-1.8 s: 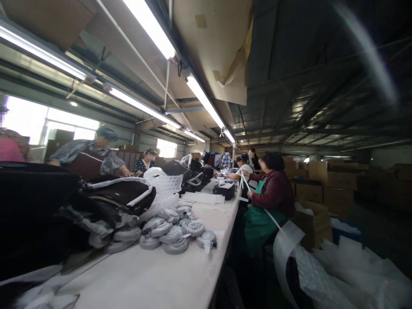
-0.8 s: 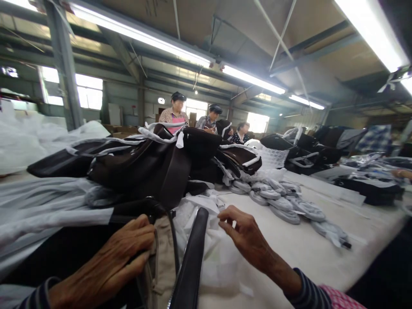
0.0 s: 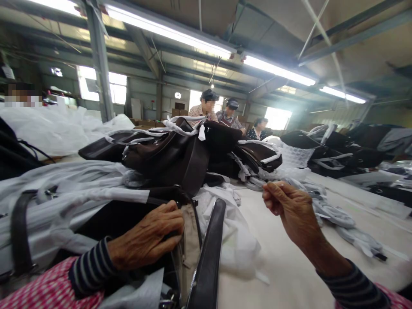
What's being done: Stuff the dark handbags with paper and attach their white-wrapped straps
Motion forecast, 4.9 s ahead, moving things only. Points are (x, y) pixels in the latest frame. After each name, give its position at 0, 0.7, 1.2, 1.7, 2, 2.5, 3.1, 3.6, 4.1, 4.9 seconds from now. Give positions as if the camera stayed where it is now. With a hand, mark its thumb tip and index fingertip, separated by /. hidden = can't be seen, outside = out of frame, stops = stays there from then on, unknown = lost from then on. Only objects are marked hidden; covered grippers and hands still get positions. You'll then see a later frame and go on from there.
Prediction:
dark handbag with beige lining: (155, 240) (148, 252) (152, 246) (146, 258) (147, 268) (156, 235) (146, 261) (145, 286) (147, 286) (142, 288)
right hand: (265, 184)/(263, 192) (258, 225)/(257, 229) (235, 219)/(232, 221) (236, 219)/(235, 223) (220, 224)/(220, 232) (198, 257)/(199, 258) (204, 252)/(203, 258) (202, 254)/(203, 263) (196, 266)/(199, 273) (192, 265)/(196, 271)

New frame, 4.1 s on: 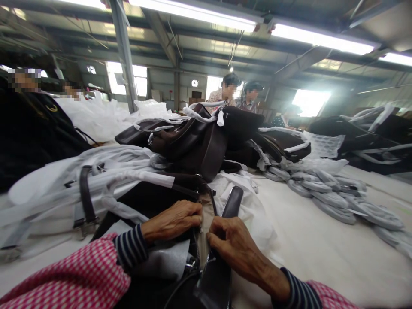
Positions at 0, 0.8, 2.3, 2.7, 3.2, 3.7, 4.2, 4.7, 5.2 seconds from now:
dark handbag with beige lining: (174, 245) (170, 246) (172, 243) (170, 234) (169, 236) (171, 235) (167, 233) (173, 218) (170, 222)
crumpled white wrapping sheet: (250, 213) (250, 213) (250, 213) (250, 213) (250, 213) (250, 213) (250, 213) (247, 199) (243, 201)
left hand: (204, 218)/(195, 224) (203, 222)/(197, 229) (198, 234)/(201, 234) (201, 224)/(199, 228) (208, 230)/(202, 231) (210, 227)/(201, 230) (207, 224)/(196, 228) (201, 213)/(187, 219) (203, 220)/(193, 228)
right hand: (213, 238)/(216, 244) (210, 236)/(214, 241) (206, 234)/(212, 245) (207, 237)/(209, 243) (209, 214)/(210, 209) (206, 211)/(208, 208) (258, 253)/(261, 265) (256, 234)/(241, 219) (249, 236)/(242, 236)

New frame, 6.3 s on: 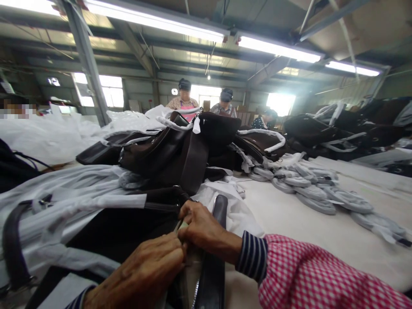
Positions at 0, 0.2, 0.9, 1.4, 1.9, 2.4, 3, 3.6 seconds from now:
dark handbag with beige lining: (142, 257) (139, 261) (137, 267) (140, 268) (140, 274) (146, 275) (153, 269) (161, 256)
small green tool: (183, 227) (182, 231) hidden hidden hidden hidden hidden (231, 255)
left hand: (173, 261)/(180, 280) (171, 261)/(168, 282) (178, 253)/(176, 274) (178, 256)/(174, 274) (183, 249)/(177, 261) (189, 239)/(182, 247) (187, 217)/(188, 216) (180, 198)/(178, 201)
right hand: (178, 238)/(177, 222) (178, 244)/(176, 223) (192, 252)/(185, 250) (186, 261)/(179, 258) (196, 273)/(196, 271) (198, 249)/(195, 256) (197, 237)/(193, 244) (198, 206)/(200, 210)

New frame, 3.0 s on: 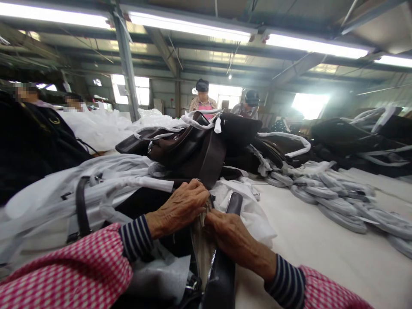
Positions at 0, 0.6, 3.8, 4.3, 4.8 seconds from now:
dark handbag with beige lining: (174, 245) (180, 236) hidden (189, 215) (177, 229)
coiled white-wrapped strap: (400, 245) (400, 245) (320, 244) (336, 253) (323, 257)
left hand: (204, 208)/(205, 207) (199, 190)/(197, 192) unknown
right hand: (211, 227)/(208, 232) (214, 200)/(215, 204) (330, 244)/(300, 231) (330, 252)/(309, 231) (295, 213)/(304, 224)

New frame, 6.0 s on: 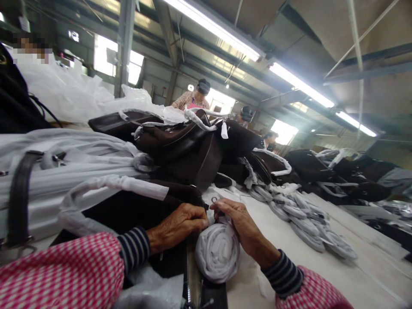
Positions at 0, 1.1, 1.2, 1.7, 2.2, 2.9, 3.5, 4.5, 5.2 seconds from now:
dark handbag with beige lining: (151, 253) (153, 254) (153, 254) (152, 253) (153, 250) (151, 249) (151, 247) (149, 244) (149, 244)
left hand: (207, 225)/(200, 231) (207, 225)/(199, 231) (207, 225)/(200, 231) (207, 225)/(199, 231) (211, 220)/(205, 228) (213, 220)/(204, 230) (213, 216)/(208, 228) (212, 218)/(209, 218) (211, 214)/(208, 217)
right hand: (218, 201)/(211, 210) (223, 215)/(216, 209) (223, 215)/(217, 209) (223, 214)/(216, 208) (221, 211)/(218, 208) (217, 210)/(214, 207) (213, 213)/(210, 210) (215, 214)/(211, 217) (210, 213)/(209, 218)

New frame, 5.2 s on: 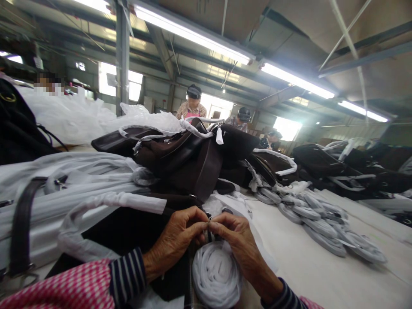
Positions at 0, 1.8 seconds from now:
coiled white-wrapped strap: (217, 273) (220, 256)
left hand: (212, 225)/(209, 227) (209, 223)/(201, 233)

